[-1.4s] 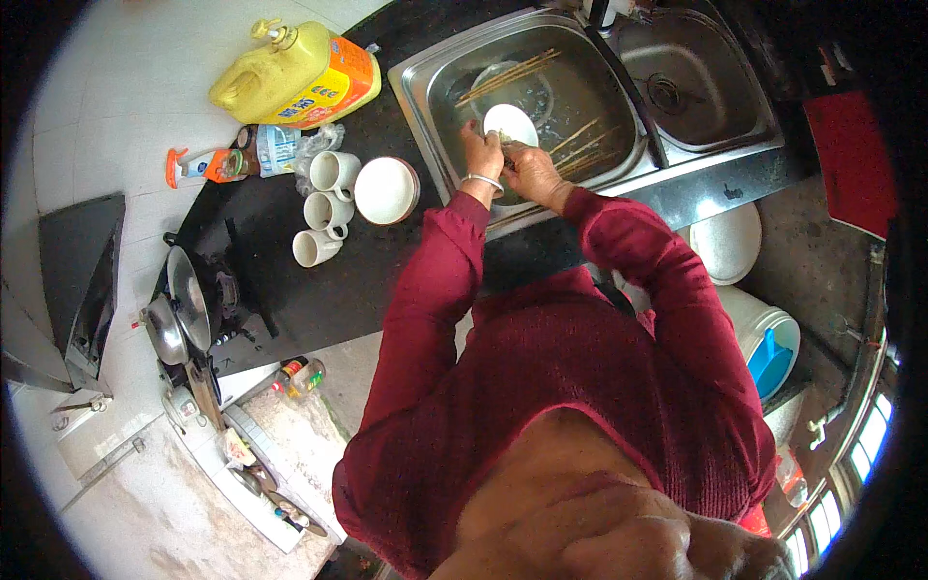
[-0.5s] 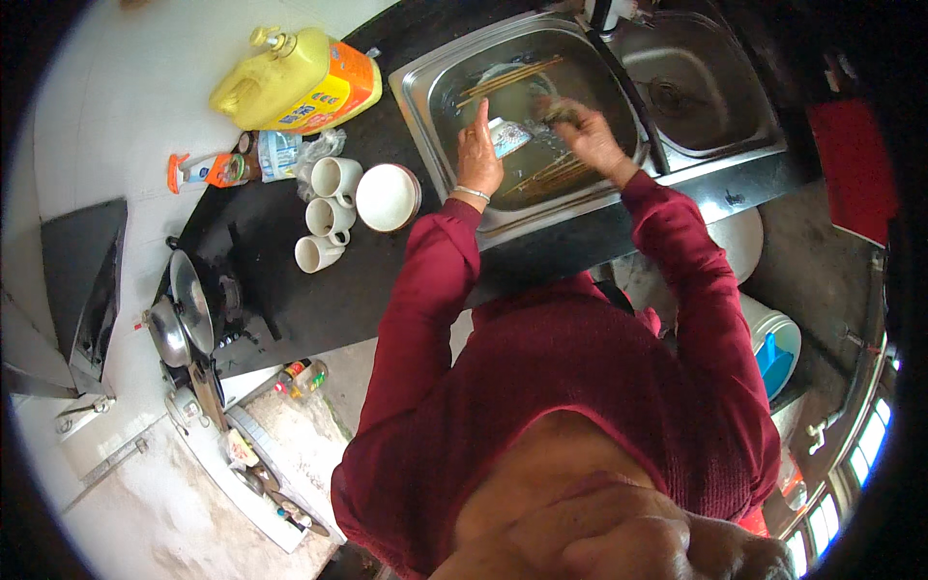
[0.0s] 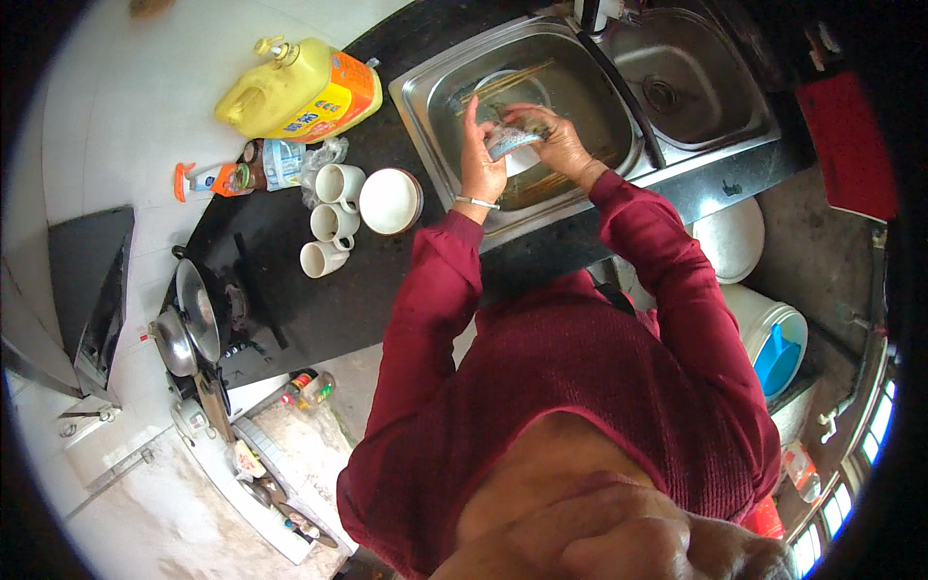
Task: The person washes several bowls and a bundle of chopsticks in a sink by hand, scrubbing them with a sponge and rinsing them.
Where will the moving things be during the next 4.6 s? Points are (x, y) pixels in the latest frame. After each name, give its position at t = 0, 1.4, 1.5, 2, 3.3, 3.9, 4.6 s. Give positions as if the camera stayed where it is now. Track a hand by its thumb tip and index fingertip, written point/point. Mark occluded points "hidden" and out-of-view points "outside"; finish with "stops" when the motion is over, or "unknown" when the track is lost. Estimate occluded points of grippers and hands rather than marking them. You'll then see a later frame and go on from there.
white ceramic bowl: (510, 142) (508, 135) (513, 141) (518, 157) (456, 128) (393, 197) (388, 202)
stainless steel bowl: (510, 94) (510, 94) (510, 94) (510, 94) (510, 94) (510, 94) (506, 113)
brown loofah sponge: (528, 123) (550, 113) (557, 116) (578, 126) (567, 126) hidden hidden
left hand: (511, 148)/(479, 101) (504, 148)/(513, 142) (510, 153)/(518, 147) (494, 163)/(496, 163) (438, 143)/(434, 124) (374, 218)/(374, 205) (361, 223)/(356, 216)
right hand: (522, 138)/(510, 118) (549, 108)/(525, 111) (543, 112)/(518, 122) (566, 128)/(578, 131) (564, 134)/(572, 119) (522, 124)/(513, 110) (512, 136)/(514, 131)

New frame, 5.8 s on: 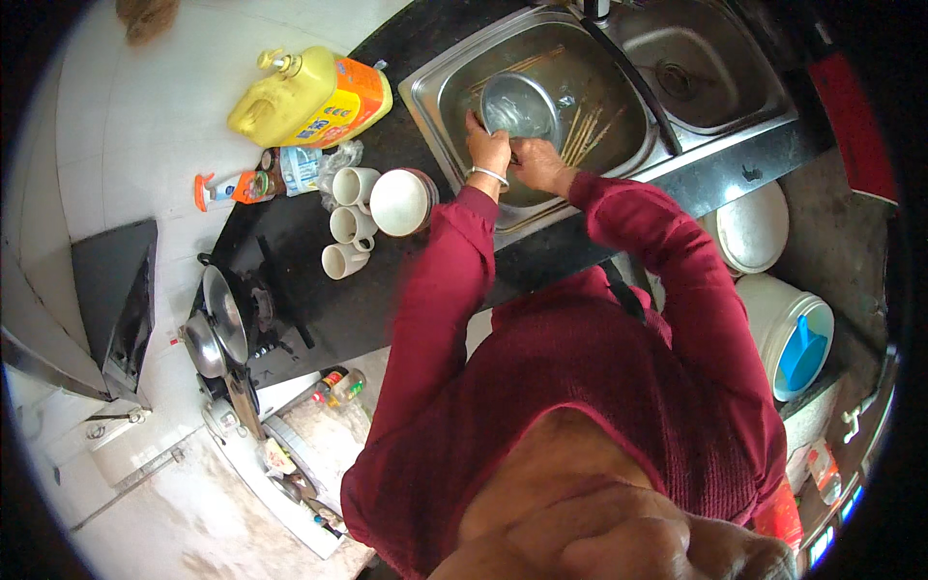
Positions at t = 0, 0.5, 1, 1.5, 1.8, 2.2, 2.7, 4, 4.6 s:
stainless steel bowl: (518, 110) (520, 109) (521, 107) (513, 123) (521, 141) (494, 130) (512, 105) (491, 94) (515, 122)
brown loofah sponge: (516, 155) (522, 149) (529, 142) (535, 136) (545, 104) (562, 108) (518, 155) (536, 133) (544, 104)
left hand: (494, 131)/(470, 110) (497, 129)/(471, 109) (503, 128)/(467, 109) (482, 120)/(455, 96) (503, 126)/(493, 137) (463, 125)/(477, 137) (479, 114)/(494, 133) (474, 117)/(479, 124) (477, 123)/(491, 135)
right hand: (513, 169)/(504, 151) (524, 166)/(514, 150) (511, 160)/(509, 145) (554, 151)/(537, 144) (541, 116)/(539, 105) (553, 110)/(561, 107) (522, 147)/(502, 134) (555, 116)/(532, 113) (550, 101)/(542, 82)

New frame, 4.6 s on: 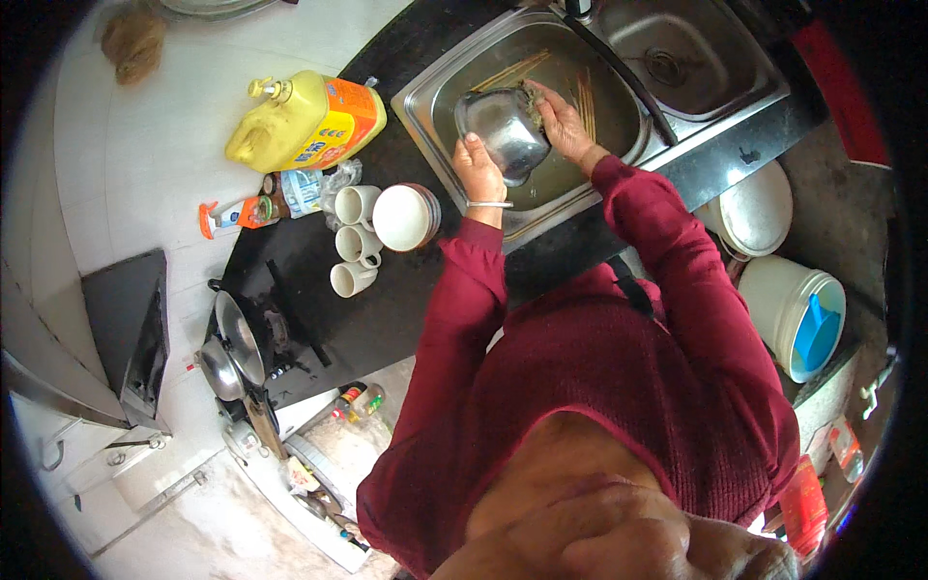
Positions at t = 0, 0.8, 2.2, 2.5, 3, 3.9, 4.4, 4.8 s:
stainless steel bowl: (503, 130) (539, 137) (512, 78) (489, 91) (387, 163) (412, 301) stops
brown loofah sponge: (534, 107) (557, 118) hidden (561, 68) (547, 104) (438, 35) stops
bundle of wooden chopsticks: (586, 103) (586, 103) (586, 103) (586, 103) (586, 103) (550, 92) (481, 92) (493, 123)
left hand: (468, 135)/(483, 144) (531, 135)/(527, 141) (497, 115)/(497, 112) (466, 127)/(476, 135) (392, 209)/(399, 194) (435, 329)/(446, 325) (435, 322)/(448, 319) (469, 336)/(499, 332)
right hand: (537, 104)/(528, 86) (554, 105)/(559, 106) (562, 63)/(529, 42) (556, 45)/(538, 31) (542, 103)/(541, 99) (560, 106)/(578, 77) (524, 86)/(512, 82) (529, 126)/(528, 120)

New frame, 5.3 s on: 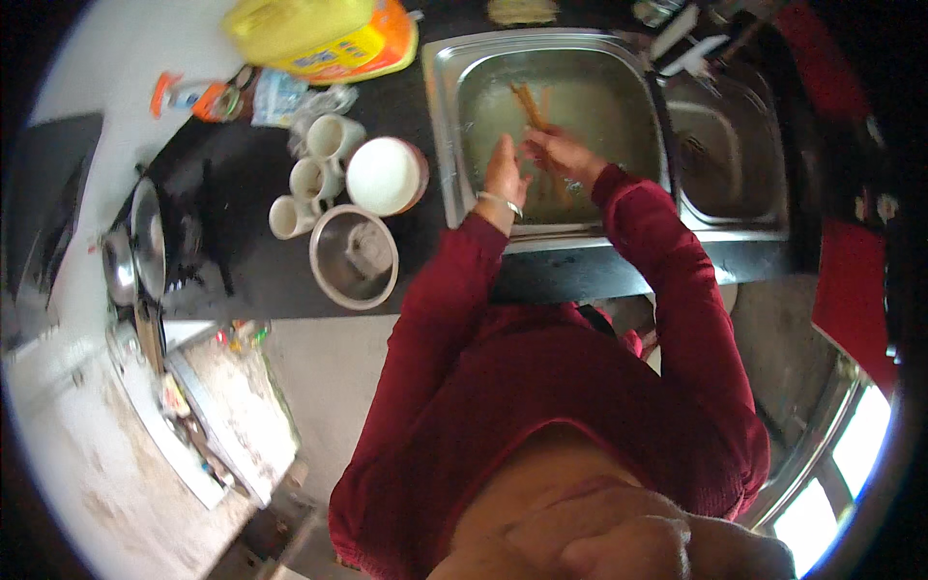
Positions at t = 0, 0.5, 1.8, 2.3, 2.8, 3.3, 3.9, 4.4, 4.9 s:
bundle of wooden chopsticks: (541, 135) (536, 138) (551, 151) (543, 109) (569, 92) (376, 249) (384, 241) stops
left hand: (500, 137)/(511, 141) (517, 136)/(540, 133) (516, 166)/(520, 167) (498, 229)/(505, 210) (458, 277)/(474, 260) (407, 307)/(407, 284) (402, 306)/(414, 286) (421, 312)/(432, 297) (444, 306)/(451, 293)
right hand: (528, 131)/(522, 142) (541, 117)/(533, 121) (545, 179)/(543, 184) (531, 126)/(536, 134) (596, 129)/(603, 122) (411, 224)/(399, 216) (468, 194)/(454, 174) (581, 157)/(580, 143) (570, 141)/(558, 132)

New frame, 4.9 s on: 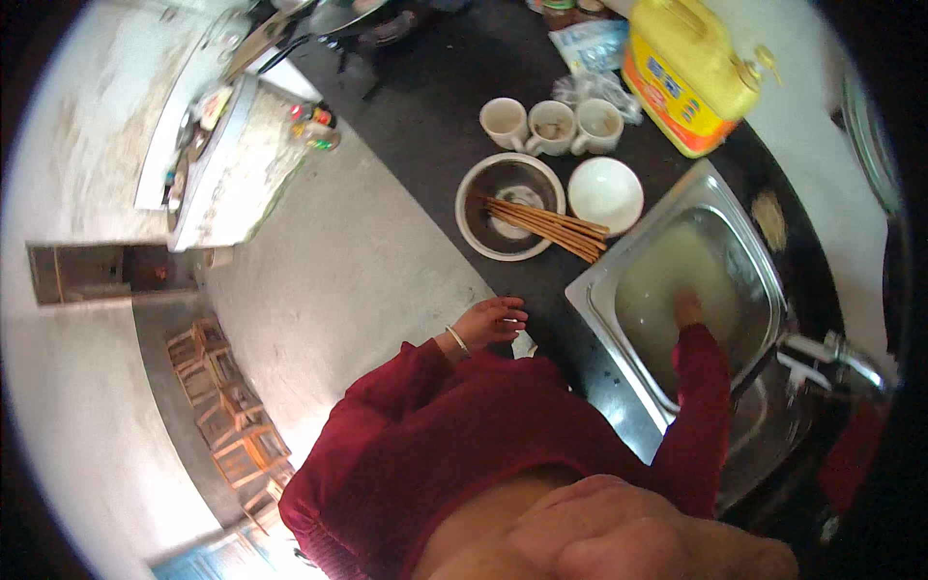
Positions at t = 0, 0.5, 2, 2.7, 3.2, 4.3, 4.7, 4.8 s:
brown loofah sponge: (768, 220) (768, 220) (768, 220) (768, 220) (749, 206) (794, 250) (747, 180) (739, 172)
round metal drain plug: hidden hidden (670, 300) (631, 160) stops
right hand: (678, 307)/(679, 293) (677, 306)/(680, 288) (672, 318)/(678, 310) (642, 201)/(645, 183) (742, 212)/(750, 200) (791, 242)/(797, 250) (748, 182)/(749, 175) (745, 174)/(745, 167)

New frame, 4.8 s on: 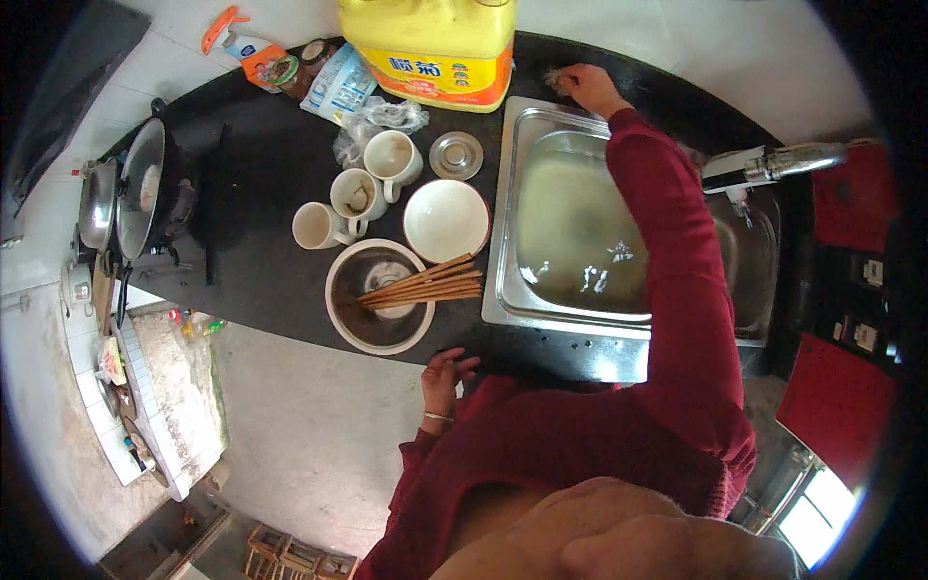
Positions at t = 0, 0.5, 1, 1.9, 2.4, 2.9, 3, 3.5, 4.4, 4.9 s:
brown loofah sponge: (558, 80) (541, 97) (534, 80) (628, 107) (561, 110) (605, 134) (590, 126) (519, 195) (563, 261) (655, 198)
right hand: (564, 76)/(561, 70) (550, 93)/(546, 90) (541, 85)/(530, 80) (620, 112)/(619, 103) (558, 118)/(556, 107) (600, 139)/(603, 129) (591, 131)/(593, 120) (522, 205)/(517, 196) (571, 265)/(568, 257) (646, 214)/(649, 204)

